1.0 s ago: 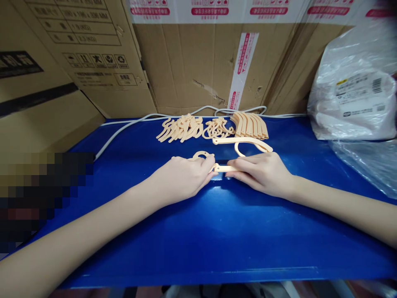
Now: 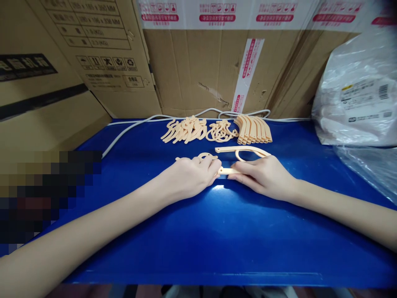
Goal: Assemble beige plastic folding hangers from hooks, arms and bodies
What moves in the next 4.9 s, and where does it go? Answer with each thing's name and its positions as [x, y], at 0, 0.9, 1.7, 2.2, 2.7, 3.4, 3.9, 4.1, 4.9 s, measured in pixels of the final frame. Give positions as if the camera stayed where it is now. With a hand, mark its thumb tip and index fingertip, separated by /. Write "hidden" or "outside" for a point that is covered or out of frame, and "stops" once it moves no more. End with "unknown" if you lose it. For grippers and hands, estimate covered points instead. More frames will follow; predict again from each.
beige folding hanger assembly: [244, 158] [244, 158] [243, 156] [240, 155] [236, 153] [239, 160] stops
small beige hanger extension arm: hidden hidden hidden hidden hidden [210, 172] [213, 155] [215, 152] [224, 155]
left hand: [216, 172]/[207, 171] [216, 172]/[208, 174] [217, 175]/[206, 176] [216, 173]/[206, 174] [212, 165]/[204, 166] [210, 175]/[206, 175] [208, 167]/[212, 171] [204, 164]/[214, 165] [204, 165]/[219, 168]
right hand: [232, 177]/[237, 178] [231, 176]/[236, 177] [230, 177]/[232, 175] [230, 173]/[230, 171] [233, 165]/[231, 159] [241, 146]/[234, 152] [244, 143]/[234, 148] [245, 145]/[235, 148] [243, 148]/[235, 148]

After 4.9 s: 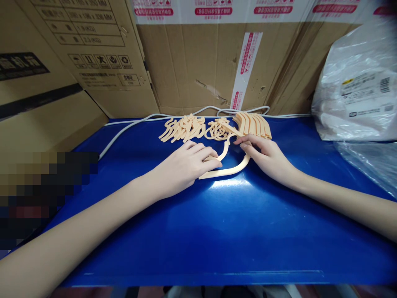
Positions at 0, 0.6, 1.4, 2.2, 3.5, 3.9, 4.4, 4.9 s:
beige folding hanger assembly: [238, 157] [238, 158] [239, 157] [237, 157] [234, 176] [239, 185] [233, 186] [221, 184]
small beige hanger extension arm: [223, 154] [225, 156] [228, 161] hidden hidden hidden hidden hidden
small beige hanger extension arm: [200, 154] [200, 154] [200, 154] [200, 154] [200, 154] [200, 154] [212, 155] [246, 143]
left hand: [203, 164]/[218, 167] [205, 168]/[218, 171] [217, 180]/[220, 174] [217, 179]/[224, 176] [223, 191]/[220, 184] [232, 207]/[229, 199] [212, 190]/[223, 193] [224, 182]/[208, 165]
right hand: [242, 146]/[235, 146] [242, 146]/[235, 146] [242, 146]/[236, 145] [240, 149]/[233, 147] [233, 165]/[226, 164] [230, 167]/[216, 159] [230, 159]/[230, 160] [263, 127]/[264, 129]

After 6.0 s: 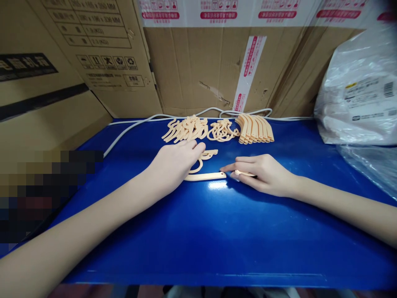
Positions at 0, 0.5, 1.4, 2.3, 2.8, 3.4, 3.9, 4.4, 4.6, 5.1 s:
beige folding hanger assembly: [198, 167] [204, 167] [214, 162] [220, 161] stops
small beige hanger extension arm: [242, 173] [240, 157] [238, 161] [239, 163] [240, 161] [240, 163] stops
left hand: [189, 157]/[197, 157] [209, 177]/[211, 171] [225, 171]/[220, 173] [226, 172]/[229, 169] [227, 172]/[229, 170] [225, 174]/[229, 167] [224, 173]/[228, 165] [225, 173]/[226, 169] stops
right hand: [234, 174]/[222, 172] [235, 163]/[234, 161] [238, 163]/[235, 163] [233, 170]/[233, 166] [233, 168]/[236, 168] [235, 170]/[239, 170] [234, 169]/[240, 172] stops

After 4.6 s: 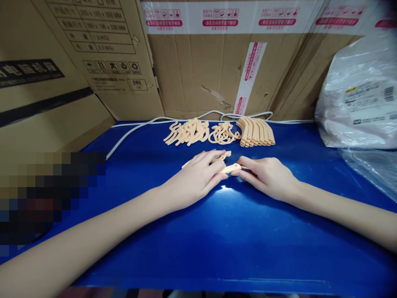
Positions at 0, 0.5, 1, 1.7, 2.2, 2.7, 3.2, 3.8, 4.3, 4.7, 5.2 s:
beige folding hanger assembly: [221, 165] [221, 165] [221, 166] [223, 168] [224, 169] [224, 170] [214, 177] [215, 170] stops
small beige hanger extension arm: [243, 168] [242, 169] [243, 171] [243, 174] [246, 176] [246, 178] [255, 193] [240, 162] [227, 169] [229, 178] hidden
left hand: [227, 176]/[226, 173] [227, 177]/[228, 172] [227, 176]/[230, 173] [227, 179]/[228, 176] [227, 181]/[230, 178] [228, 181]/[232, 177] [216, 171]/[219, 163] [216, 166]/[217, 156] [214, 164]/[216, 157] [215, 167]/[217, 159] [218, 171]/[222, 162]
right hand: [233, 172]/[243, 175] [235, 173]/[244, 176] [237, 174]/[239, 173] [236, 177]/[237, 172] [235, 179]/[241, 178] [236, 180]/[246, 182] [240, 211]/[245, 192] [235, 181]/[232, 167] [234, 183]/[229, 170] [236, 189]/[229, 181] [235, 186]/[225, 178]

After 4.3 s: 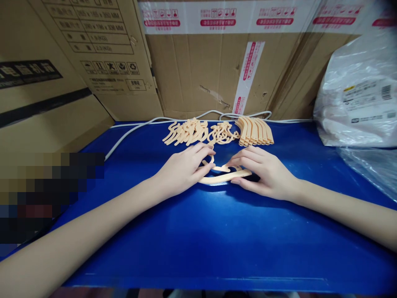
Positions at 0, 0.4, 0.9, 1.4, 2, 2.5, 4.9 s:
beige folding hanger assembly: [213, 170] [213, 171] [213, 171] [213, 172] [211, 174] [218, 186] [184, 157]
small beige hanger extension arm: [226, 169] [227, 177] hidden hidden hidden hidden hidden
left hand: [213, 163]/[215, 156] [214, 166]/[216, 159] [216, 171]/[221, 161] [217, 174]/[223, 159] [211, 163]/[221, 160] [210, 170]/[223, 159] [190, 159]/[196, 147]
right hand: [232, 182]/[228, 170] [234, 188]/[227, 180] [233, 185]/[224, 177] [232, 184]/[223, 177] [233, 183]/[225, 179] [235, 176]/[227, 170] [232, 173]/[225, 168]

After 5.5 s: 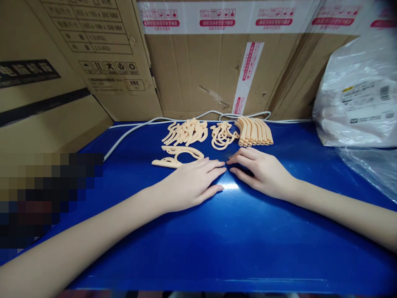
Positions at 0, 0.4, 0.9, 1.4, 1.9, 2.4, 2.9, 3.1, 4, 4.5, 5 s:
pair of long curved beige hanger bodies: hidden [267, 132] [267, 132] [275, 122] [232, 170] [232, 182] [235, 188] stops
beige plastic hanger hook: hidden hidden hidden hidden hidden hidden [222, 143] [222, 143] [223, 156] [239, 164] [241, 164]
left hand: [224, 188]/[226, 170] [223, 188]/[226, 171] [222, 187]/[225, 171] [222, 188]/[225, 171] [223, 177]/[221, 159] [220, 186]/[214, 181] [219, 190]/[213, 184] [221, 192]/[214, 182] [179, 137]/[174, 141] [179, 138]/[166, 139] [182, 141]/[174, 140]
right hand: [233, 170]/[228, 166] [263, 124]/[260, 124] [261, 128]/[269, 121] [272, 124]/[279, 116] [244, 175]/[234, 167] [239, 185]/[235, 180] [237, 167]/[235, 163] [231, 150]/[228, 151] [234, 165]/[234, 167] [248, 176]/[252, 180] [248, 177]/[254, 180]

